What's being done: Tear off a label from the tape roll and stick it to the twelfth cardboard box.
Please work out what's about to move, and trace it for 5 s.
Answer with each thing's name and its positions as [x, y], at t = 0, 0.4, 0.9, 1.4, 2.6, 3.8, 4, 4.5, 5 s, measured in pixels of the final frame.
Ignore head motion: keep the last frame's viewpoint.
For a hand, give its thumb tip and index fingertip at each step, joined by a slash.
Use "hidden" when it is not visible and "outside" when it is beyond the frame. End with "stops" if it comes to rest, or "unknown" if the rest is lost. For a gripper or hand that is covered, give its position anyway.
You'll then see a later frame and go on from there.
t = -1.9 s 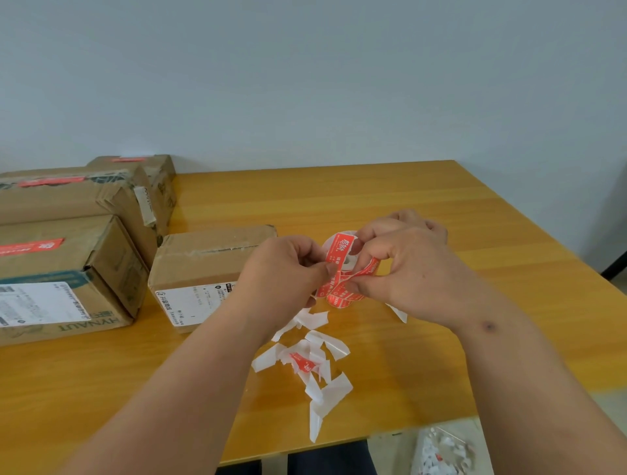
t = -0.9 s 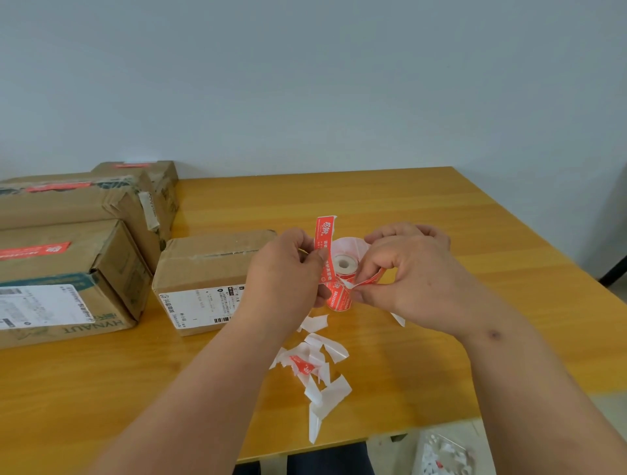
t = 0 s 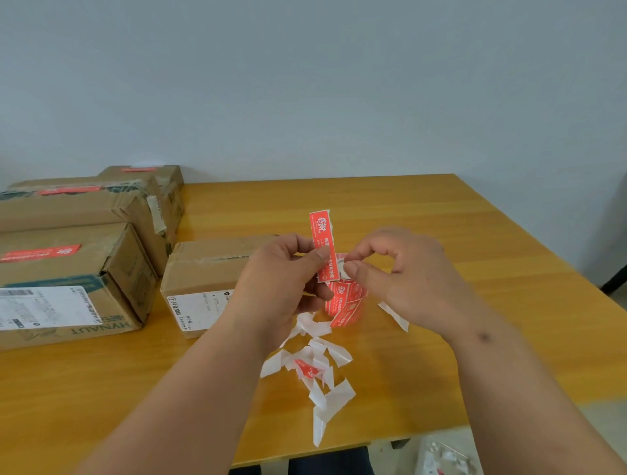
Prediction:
red label sticker: [324, 245] [318, 251] [300, 234] [298, 240] [311, 261] [309, 260] [308, 269] [251, 229] [240, 241]
white label backing strip: hidden hidden hidden hidden hidden hidden [320, 269] [320, 295] [307, 330]
left hand: [327, 249]/[330, 253] [320, 250]/[315, 252] [300, 267]/[288, 263] [293, 270]/[293, 270] [293, 275]/[302, 286] [295, 281]/[310, 289] [288, 280]/[299, 292] [201, 231]/[218, 237] [218, 253]/[227, 249]
right hand: [339, 260]/[348, 272] [322, 271]/[327, 279] [310, 278]/[304, 283] [300, 277]/[292, 284] [301, 281]/[292, 289] [293, 282]/[300, 299] [305, 289]/[310, 307] [342, 293]/[325, 303] [287, 252]/[282, 246]

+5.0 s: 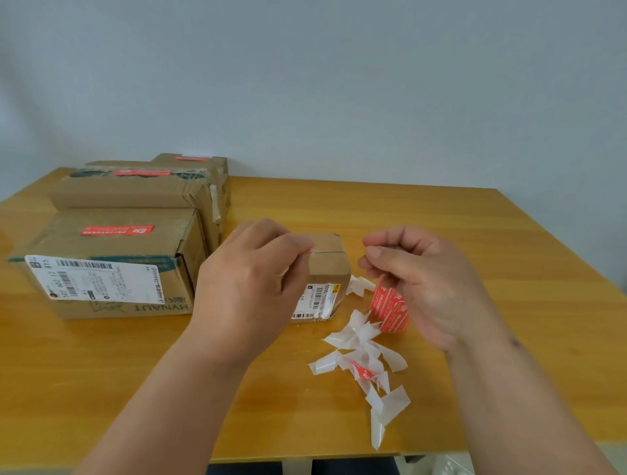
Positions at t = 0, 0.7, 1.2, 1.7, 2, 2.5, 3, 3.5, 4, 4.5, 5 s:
red label sticker: [321, 237] [303, 251] [281, 224] [293, 248] [295, 250] [295, 253] stops
left hand: [300, 246]/[307, 243] [275, 240]/[279, 232] [257, 213]/[266, 200] [277, 233]/[277, 210] [273, 232]/[277, 201] [273, 233]/[281, 204] [287, 231]/[284, 208] [285, 236]/[282, 195] [285, 236]/[272, 197] [262, 236]/[263, 202] [272, 236]/[264, 205]
right hand: [363, 252]/[360, 245] [322, 244]/[323, 214] [301, 210]/[297, 217] [314, 234]/[308, 236] [316, 238]/[307, 241] [310, 236]/[309, 241] [311, 234]/[312, 240] [312, 233]/[316, 240] [309, 236]/[320, 238] [318, 225]/[336, 211] [310, 236]/[328, 221]

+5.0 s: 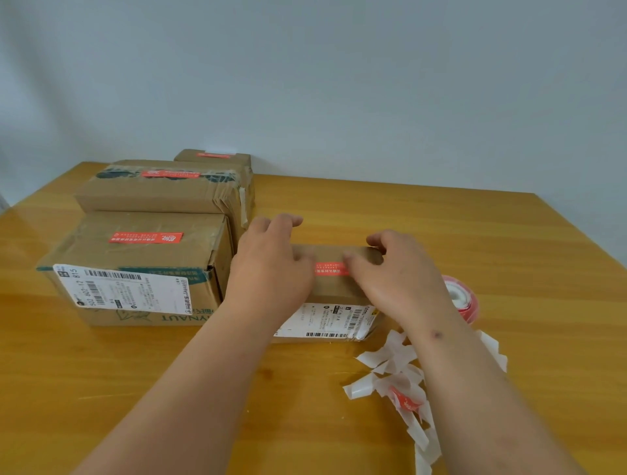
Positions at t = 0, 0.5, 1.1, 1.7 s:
red label sticker: [328, 268] [329, 271] [329, 271] [334, 243]
small cardboard box: [326, 293] [326, 293] [326, 293] [331, 273]
left hand: [307, 248]/[298, 212] [295, 247]/[294, 211] [285, 260]/[290, 218] [296, 251]/[294, 215]
right hand: [348, 248]/[365, 231] [362, 242]/[365, 232] [370, 257]/[363, 232] [320, 280]/[356, 231]

